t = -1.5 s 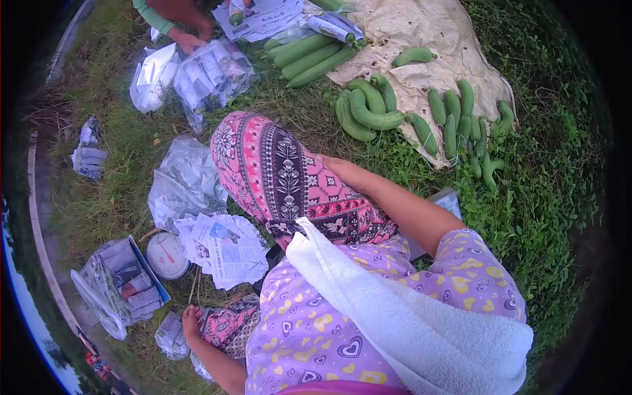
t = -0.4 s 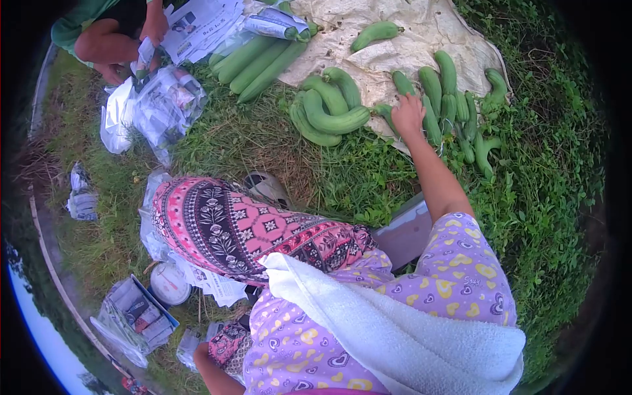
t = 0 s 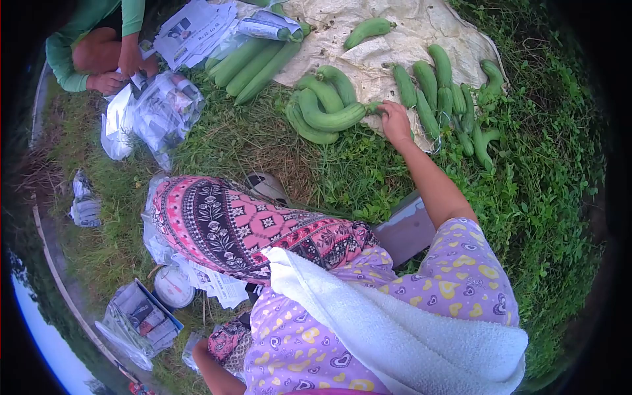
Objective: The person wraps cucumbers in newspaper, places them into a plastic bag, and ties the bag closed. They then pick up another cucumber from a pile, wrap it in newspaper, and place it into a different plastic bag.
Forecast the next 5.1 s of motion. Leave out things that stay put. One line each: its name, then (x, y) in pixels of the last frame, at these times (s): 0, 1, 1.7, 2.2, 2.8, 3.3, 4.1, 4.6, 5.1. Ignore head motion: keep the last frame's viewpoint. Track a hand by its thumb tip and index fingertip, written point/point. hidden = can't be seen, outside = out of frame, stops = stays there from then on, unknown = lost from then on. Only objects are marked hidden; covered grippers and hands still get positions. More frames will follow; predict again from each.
short green cucumber: (405, 86) (395, 79) (393, 83) (254, 242) (189, 333) (163, 304) (103, 292) (97, 297) (97, 298)
newspaper sheet: (217, 281) (217, 281) (217, 281) (217, 281) (217, 281) (217, 281) (220, 265) (219, 264) (219, 271)
left hand: (207, 333)/(205, 335) (204, 331)/(203, 333) (206, 333)/(205, 335) (184, 324)/(189, 315) (199, 346)/(204, 327) (228, 311)/(210, 303) (193, 268)/(184, 264) (195, 260)/(186, 255) (189, 272)/(191, 271)
right hand: (385, 115)/(380, 107) (391, 90)/(403, 82) (407, 86)/(384, 75) (268, 239)/(220, 208) (193, 327)/(172, 310) (152, 299)/(156, 286) (97, 296)/(97, 279) (100, 303)/(98, 276) (102, 300)/(98, 281)

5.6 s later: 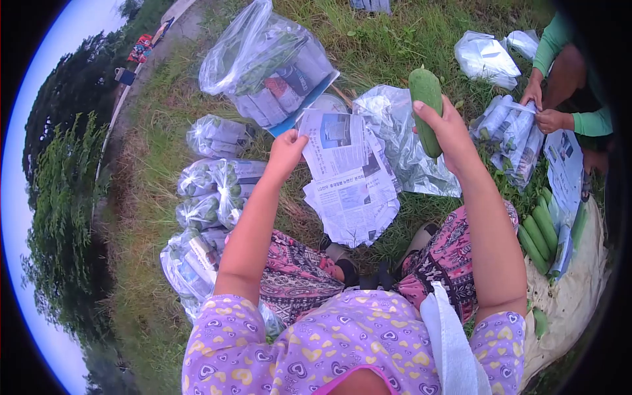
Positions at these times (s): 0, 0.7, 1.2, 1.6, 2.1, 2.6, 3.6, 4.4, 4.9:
short green cucumber: (427, 109) (335, 189) hidden hidden hidden hidden hidden outside hidden
newspaper sheet: (334, 148) (327, 161) (342, 184) (341, 174) (335, 197) (330, 191) (256, 4) outside (406, 113)
clear plastic bag of wrapped cucumbers: (269, 67) (269, 67) (269, 67) (269, 67) (269, 67) (269, 67) (266, 67) (262, 74) (353, 185)
left hand: (306, 137)/(308, 139) (307, 185)/(320, 180) (334, 192)/(335, 178) (330, 190)/(333, 175) (312, 185)/(317, 176) (319, 184)/(317, 177) (211, 74)/(216, 80) (188, 98)/(191, 92) (268, 174)/(273, 169)
right hand: (416, 104)/(418, 101) (330, 199)/(339, 178) (348, 185)/(348, 166) (343, 204)/(346, 176) (325, 203)/(327, 193) (324, 214)/(332, 183) (252, 5)/(262, 5) outside (446, 91)/(387, 101)

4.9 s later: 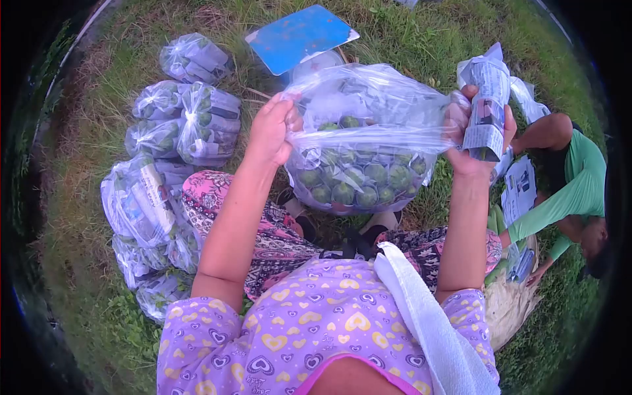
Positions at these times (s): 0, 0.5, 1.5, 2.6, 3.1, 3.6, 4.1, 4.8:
newspaper sheet: (487, 107) (455, 190) (323, 151) hidden hidden hidden hidden hidden
clear plastic bag of wrapped cucumbers: (361, 143) (365, 175) (367, 167) (357, 163) (359, 163) (362, 167) (367, 182) (354, 168)
left hand: (292, 101)/(299, 97) (322, 155)/(321, 146) (309, 132)/(310, 133) (311, 123)/(310, 122) (310, 123)/(308, 120) (318, 132)/(316, 133) (368, 148)/(369, 132) (322, 111)/(325, 114)
right hand: (513, 109)/(468, 89) (463, 192)/(445, 183) (333, 166)/(335, 148) (321, 153)/(322, 143) (316, 153)/(318, 148) (320, 154)/(319, 149) (348, 215)/(356, 209) (424, 179)/(424, 175)

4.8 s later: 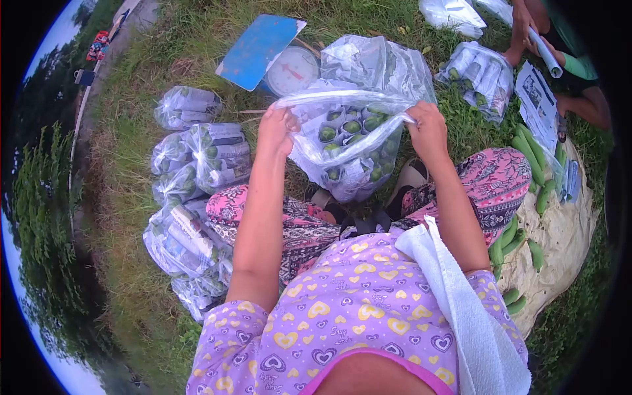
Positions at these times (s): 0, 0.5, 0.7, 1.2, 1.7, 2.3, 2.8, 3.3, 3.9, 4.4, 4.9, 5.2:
clear plastic bag of wrapped cucumbers: (348, 140) (353, 149) (357, 145) (363, 144) (361, 143) (336, 150) (348, 146) (346, 150) (348, 146) (349, 140) stops
left hand: (285, 102)/(288, 104) (290, 148)/(294, 146) (337, 151)/(309, 147) (323, 140)/(318, 143) (321, 141)/(317, 141) (307, 132)/(314, 133) (329, 126)/(318, 121) (336, 128)/(333, 122) (351, 138)/(354, 136) stops
right hand: (410, 120)/(407, 116) (419, 120)/(415, 114) (421, 121)/(419, 117) (410, 145)/(411, 146) (423, 118)/(406, 118) (346, 119)/(337, 106) (354, 136)/(348, 128) (351, 141)/(346, 124) (366, 132)/(368, 115) (364, 114)/(363, 112) (356, 131)/(354, 115) (360, 124)/(358, 116)

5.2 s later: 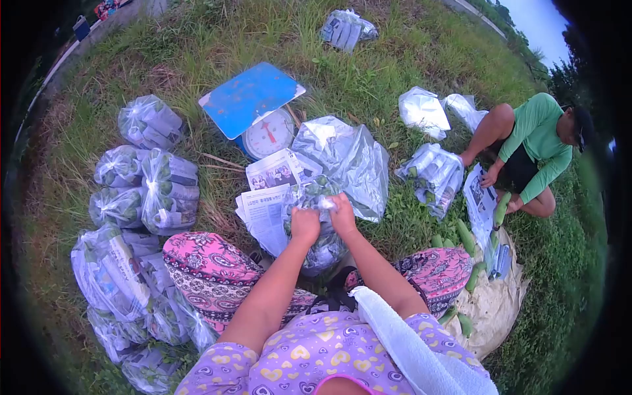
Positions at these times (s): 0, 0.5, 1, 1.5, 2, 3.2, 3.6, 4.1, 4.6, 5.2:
left hand: (315, 217)/(314, 218) (307, 202)/(310, 201) (328, 222)/(322, 212) (322, 206)/(320, 207) (315, 202)/(314, 211) (320, 208)/(319, 201) (319, 207)/(317, 206) (325, 237)/(322, 238) (323, 210)/(321, 220) (319, 218)/(317, 232)
right hand: (329, 206)/(329, 199) (330, 203)/(332, 203) (328, 208)/(326, 202) (323, 211)/(322, 202) (324, 192)/(326, 192) (323, 199)/(322, 206) (320, 190)/(329, 193) (315, 185)/(319, 186) (329, 175)/(332, 184) (302, 181)/(305, 191)

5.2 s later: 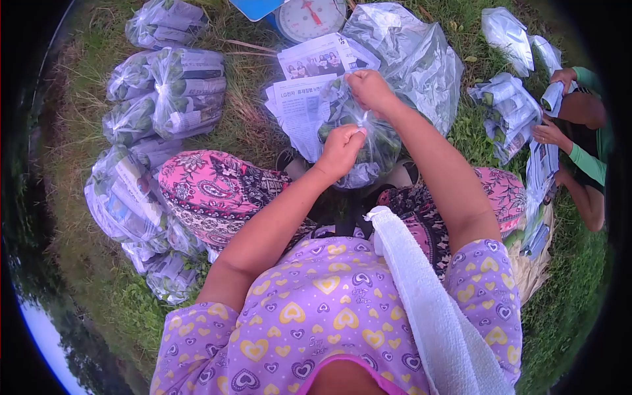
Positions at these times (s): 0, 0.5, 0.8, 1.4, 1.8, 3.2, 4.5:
clear plastic bag of wrapped cucumbers: (359, 132) (360, 135) (358, 136) (360, 135) (367, 137) (364, 142) (359, 146)
left hand: (362, 131)/(356, 147) (357, 144)/(351, 158) (353, 150)/(346, 165) (326, 120)/(326, 135) (340, 90)/(346, 101) (361, 117)/(356, 123) (362, 130)/(358, 127)
right hand: (346, 76)/(349, 89) (345, 73)/(352, 85) (342, 74)/(348, 87) (348, 81)/(360, 92) (342, 127)/(347, 121) (365, 119)/(362, 108) (376, 129)/(372, 119)

